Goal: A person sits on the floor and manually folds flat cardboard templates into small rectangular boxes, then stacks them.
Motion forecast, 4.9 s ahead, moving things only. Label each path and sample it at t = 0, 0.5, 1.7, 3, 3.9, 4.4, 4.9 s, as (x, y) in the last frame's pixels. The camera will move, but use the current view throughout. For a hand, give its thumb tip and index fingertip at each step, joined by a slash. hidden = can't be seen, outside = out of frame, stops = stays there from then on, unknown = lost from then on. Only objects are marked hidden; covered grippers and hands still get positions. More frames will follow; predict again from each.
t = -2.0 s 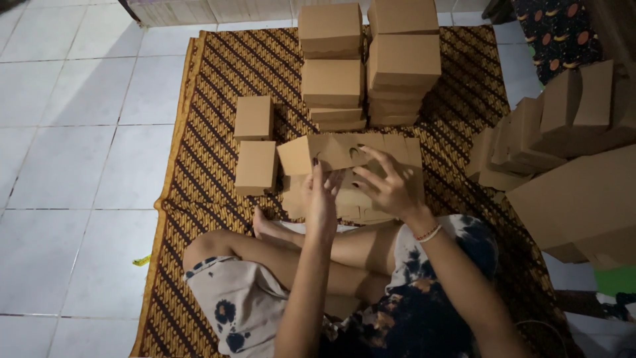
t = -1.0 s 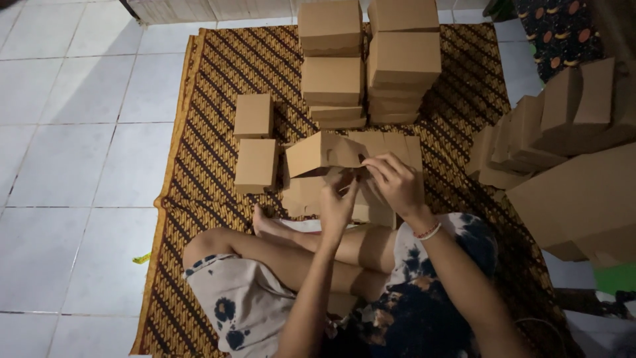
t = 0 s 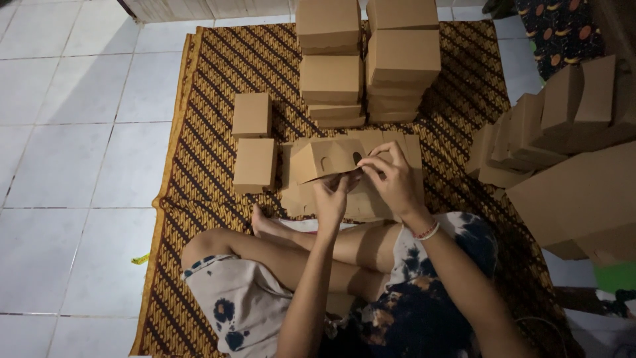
brown cardboard folding box: (336, 167) (335, 168) (324, 168) (335, 171) (336, 183) stops
left hand: (352, 175)/(354, 172) (350, 174)/(351, 172) (320, 159)/(321, 160) (369, 195)/(361, 198) (355, 180)/(365, 184) (351, 180)/(359, 185) (356, 184)/(358, 181)

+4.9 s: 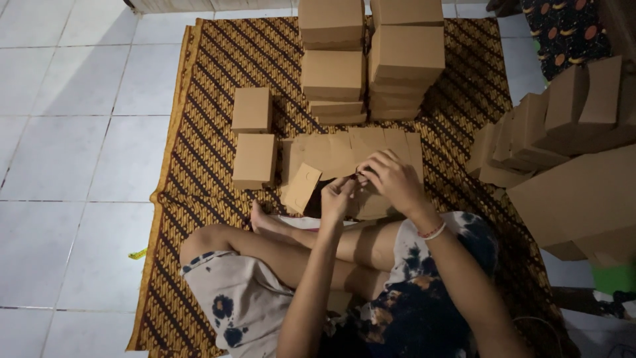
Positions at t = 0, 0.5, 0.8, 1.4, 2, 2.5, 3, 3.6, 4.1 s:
brown cardboard folding box: (334, 179) (334, 178) (334, 178) (345, 171) (347, 179) (351, 177) (345, 176) (345, 176) (338, 173)
left hand: (356, 180)/(358, 178) (353, 176)/(354, 179) (349, 176)/(347, 177) (302, 171)/(302, 168) (291, 172)/(295, 170) (287, 168)/(298, 162) (349, 167)/(349, 171) (350, 172)/(347, 173) (353, 178)/(349, 166)
right hand: (364, 172)/(365, 169) (362, 173)/(366, 170) (360, 177)/(359, 170) (376, 160)/(381, 129) (387, 155)/(385, 148) (393, 149)/(390, 143) (378, 157)/(372, 156) (372, 154)/(371, 154) (371, 156)/(373, 156)

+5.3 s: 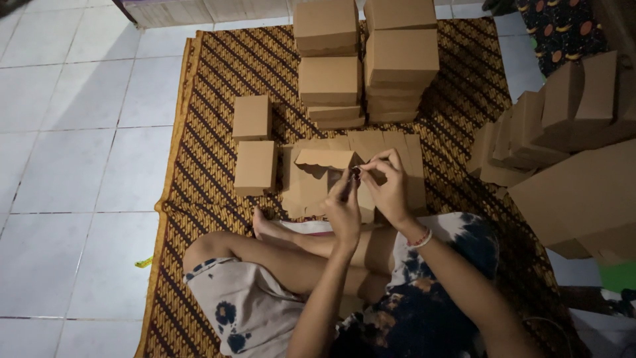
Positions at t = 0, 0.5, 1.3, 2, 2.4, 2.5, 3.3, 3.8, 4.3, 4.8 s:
brown cardboard folding box: (336, 175) (333, 175) (334, 173) (337, 159) (325, 172) (321, 176) (314, 177) (314, 178) (314, 175) (304, 171)
left hand: (353, 180)/(347, 167) (352, 178)/(345, 164) (355, 180)/(356, 159) (290, 198)/(294, 185) (299, 196)/(298, 184) (299, 196)/(293, 185) (284, 186)/(278, 178) (294, 183)/(291, 174) (308, 187)/(289, 186) (273, 182)/(266, 162)
right hand: (359, 168)/(362, 168) (359, 167)/(361, 166) (374, 167)/(371, 130) (395, 147)/(408, 129) (372, 170)/(361, 143) (364, 177)/(352, 152) (354, 181)/(340, 159) (361, 177)/(341, 155) (339, 203)/(334, 165) (335, 200)/(334, 171)

